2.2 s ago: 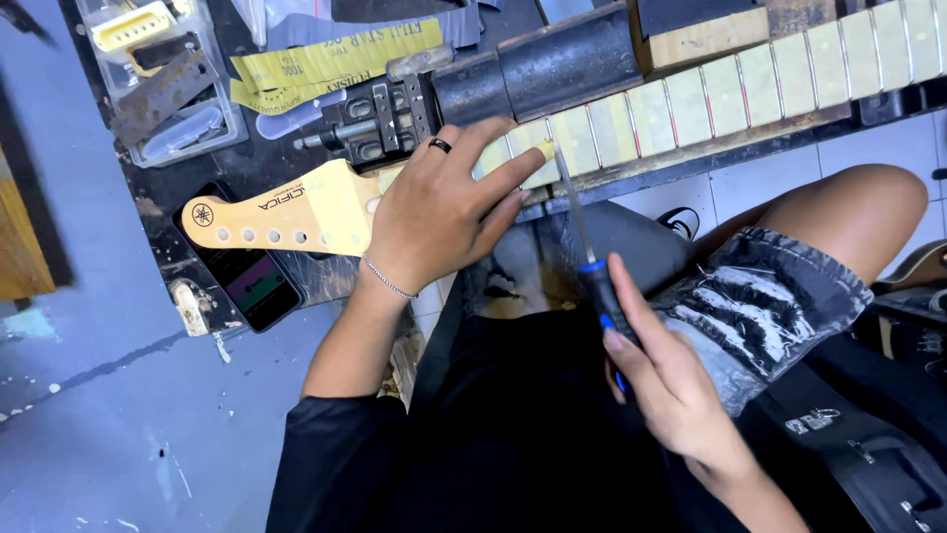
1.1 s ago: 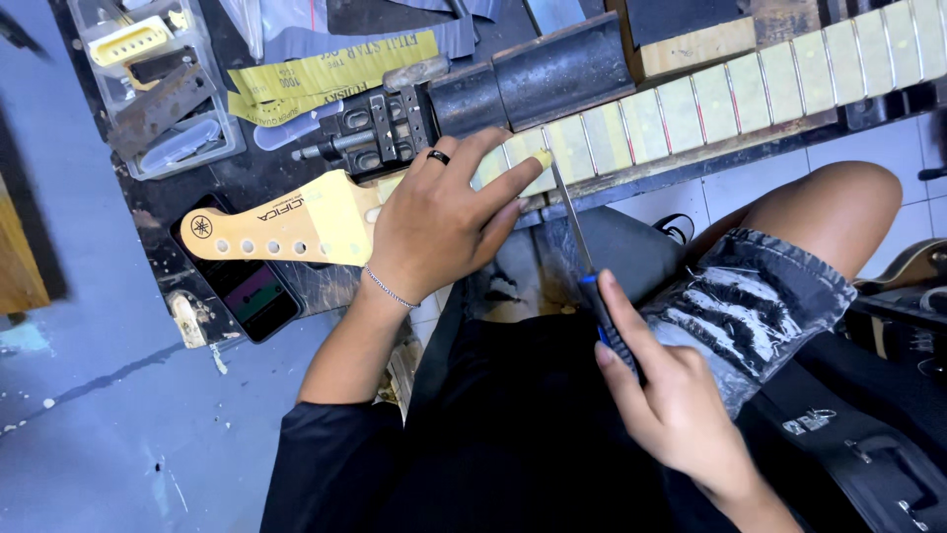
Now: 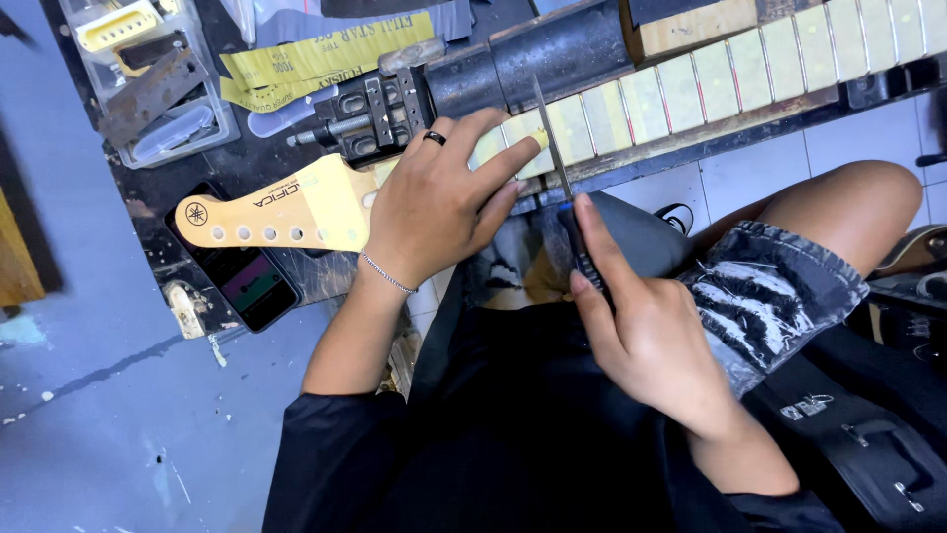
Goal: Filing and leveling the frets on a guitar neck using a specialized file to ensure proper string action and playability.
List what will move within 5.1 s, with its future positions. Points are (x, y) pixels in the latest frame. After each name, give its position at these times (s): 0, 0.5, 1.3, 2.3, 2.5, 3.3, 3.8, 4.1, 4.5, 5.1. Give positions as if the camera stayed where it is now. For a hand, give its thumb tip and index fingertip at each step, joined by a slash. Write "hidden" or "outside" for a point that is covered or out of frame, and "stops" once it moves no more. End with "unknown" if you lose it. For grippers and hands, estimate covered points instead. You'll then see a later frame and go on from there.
fret file with blue and black handle: (568, 209) (587, 236) (589, 250) (587, 258) (577, 206) (587, 286) (588, 286) (581, 276) (578, 276) (573, 244)
left hand: (513, 176)/(527, 151) (512, 174)/(526, 141) (515, 177)/(525, 143) (519, 177)/(521, 144) (521, 175)/(521, 143) (519, 182)/(530, 170) (514, 178)/(529, 167) (518, 177)/(524, 163) (519, 178)/(523, 155) (510, 176)/(524, 154)
right hand: (581, 292)/(586, 206) (613, 305)/(611, 224) (618, 304)/(611, 226) (612, 311)/(608, 243) (610, 277)/(606, 205) (586, 356)/(596, 293) (588, 340)/(593, 283) (579, 326)/(586, 265) (578, 330)/(586, 269) (578, 308)/(587, 240)

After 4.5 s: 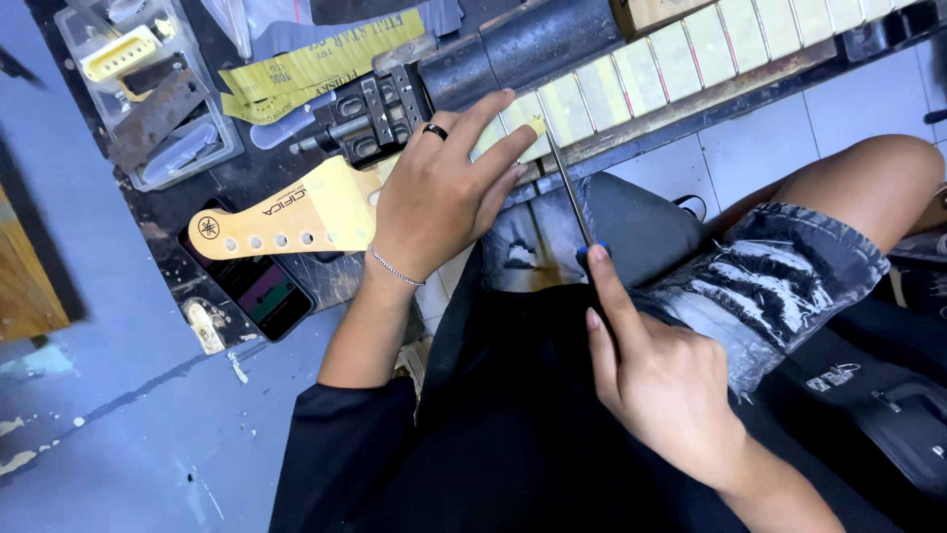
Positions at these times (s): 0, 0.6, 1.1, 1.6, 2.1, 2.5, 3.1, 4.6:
fret file with blue and black handle: (589, 250) (581, 218) (586, 231) (578, 218) (585, 232) (577, 206) (591, 249) (606, 245)
right hand: (594, 304)/(597, 242) (592, 282)/(595, 212) (597, 296)/(600, 226) (587, 285)/(593, 211) (592, 296)/(595, 224) (594, 286)/(598, 210) (601, 307)/(605, 235) (630, 308)/(631, 232)

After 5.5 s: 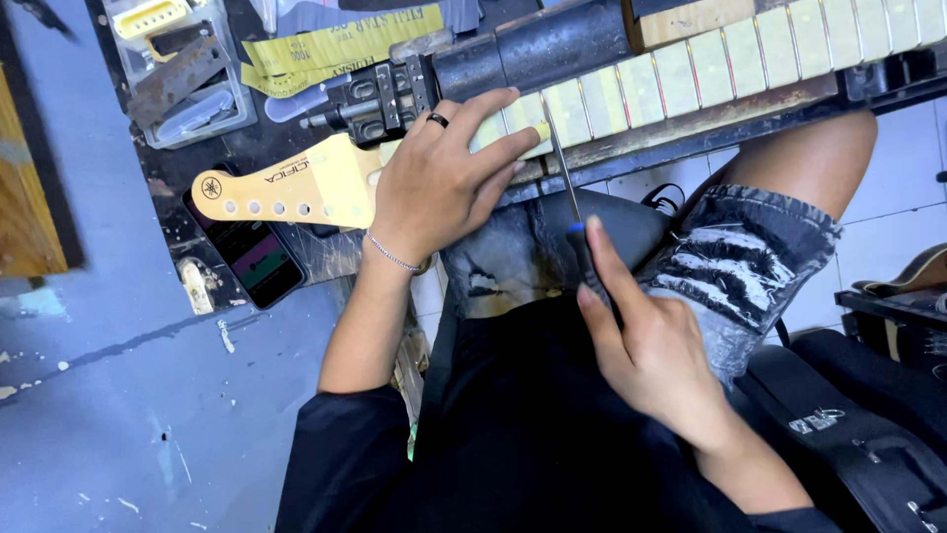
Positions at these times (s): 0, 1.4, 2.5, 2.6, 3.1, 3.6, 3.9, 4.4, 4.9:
fret file with blue and black handle: (579, 230) (589, 259) (577, 243) (572, 212) (578, 214) (576, 203) (591, 260) (580, 233) (571, 213)
left hand: (513, 153)/(528, 134) (508, 149)/(531, 146) (501, 148)/(534, 152) (504, 147)/(534, 152) (509, 148)/(535, 150) (509, 148)/(533, 145) (507, 146)/(531, 145) (502, 150)/(525, 138) (515, 148)/(512, 131)
right hand: (589, 299)/(596, 220) (606, 320)/(611, 251) (587, 306)/(596, 240) (588, 279)/(598, 211) (595, 286)/(602, 216) (592, 276)/(601, 203) (604, 326)/(606, 259) (600, 294)/(602, 230) (588, 276)/(594, 210)

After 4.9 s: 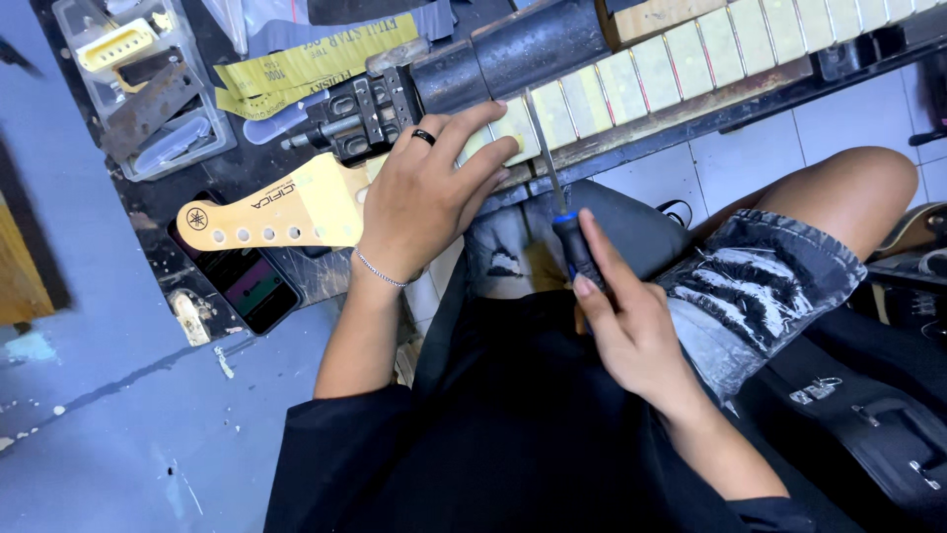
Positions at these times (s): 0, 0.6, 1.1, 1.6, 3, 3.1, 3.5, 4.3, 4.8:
fret file with blue and black handle: (565, 221) (567, 242) (573, 253) (583, 263) (626, 213) (667, 245) (635, 266) stops
left hand: (505, 161)/(501, 145) (492, 165)/(514, 155) (500, 167)/(515, 152) (502, 158)/(518, 152) (502, 174)/(518, 131) (503, 178)/(508, 117) (512, 173)/(496, 94) (521, 169)/(488, 101) (531, 162)/(483, 120)
right hand: (588, 283)/(587, 216) (576, 301)/(580, 241) (587, 308)/(588, 246) (603, 323)/(598, 259) (622, 293)/(638, 216) (637, 303)/(688, 235) (647, 311)/(654, 265) (643, 303)/(642, 255) (644, 299)/(643, 254)

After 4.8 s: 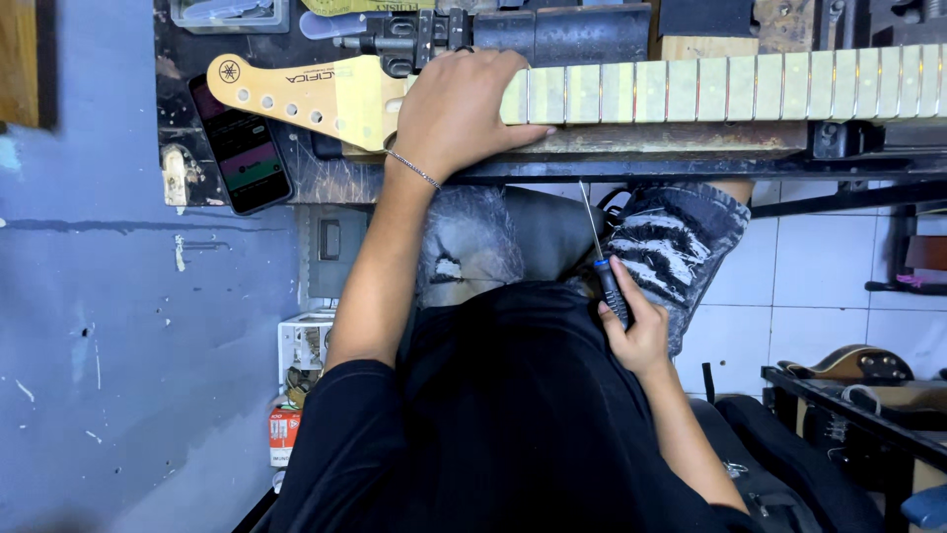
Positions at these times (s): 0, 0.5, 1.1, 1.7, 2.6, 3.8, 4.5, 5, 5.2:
fret file with blue and black handle: (602, 265) (602, 263) (604, 272) (583, 264) (541, 239) (557, 243) (555, 172) (557, 202) (556, 147)
left hand: (549, 128)/(520, 75) (548, 131)/(515, 83) (546, 132)/(519, 79) (545, 136)/(518, 78) (479, 116)/(495, 99) (475, 104)/(536, 106) (562, 128)/(555, 84) (571, 144)/(557, 102) (569, 101)/(555, 64)
right hand: (603, 304)/(615, 261) (602, 304)/(615, 262) (606, 312)/(622, 280) (594, 324)/(608, 270) (546, 304)/(562, 249) (546, 312)/(573, 258) (550, 250)/(571, 188) (552, 264)/(572, 202) (552, 226)/(573, 162)

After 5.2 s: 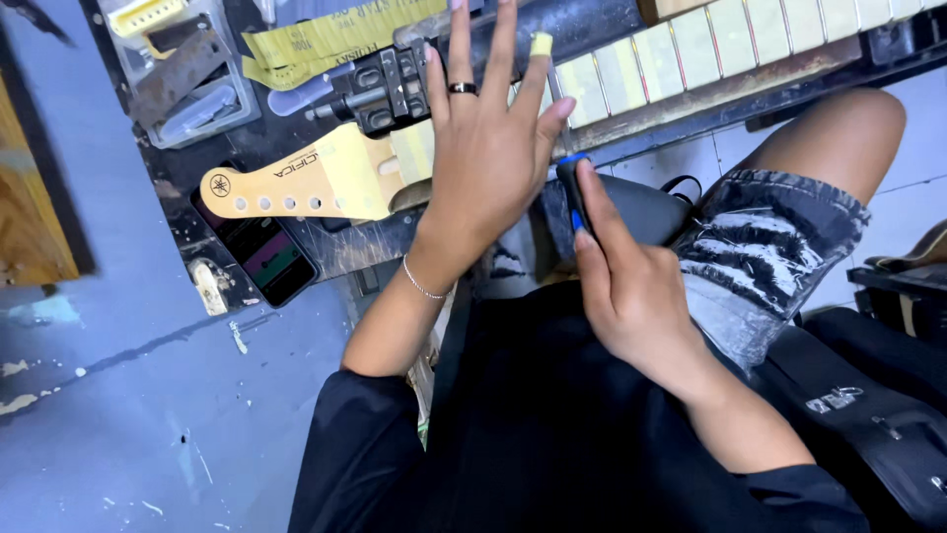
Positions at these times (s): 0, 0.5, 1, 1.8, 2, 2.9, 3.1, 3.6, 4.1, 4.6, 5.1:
fret file with blue and black handle: (571, 161) (584, 195) (618, 183) (599, 214) (597, 175) (594, 164) (609, 193) (602, 169) (604, 174) (601, 194) (610, 236)
left hand: (570, 105)/(543, 70) (563, 123)/(546, 76) (545, 105)/(523, 48) (554, 115)/(524, 53) (556, 119)/(527, 55) (558, 137)/(528, 49) (556, 144)/(529, 50) (554, 147)/(529, 51) (552, 148)/(530, 51) (547, 147)/(529, 54) (556, 142)/(529, 56)
right hand: (591, 246)/(595, 172) (603, 266)/(606, 199) (640, 255)/(643, 184) (623, 278)/(620, 213) (623, 248)/(622, 181) (630, 234)/(628, 168) (646, 252)/(637, 190) (642, 241)/(632, 179) (640, 242)/(632, 179) (635, 260)/(631, 194) (642, 288)/(639, 229)

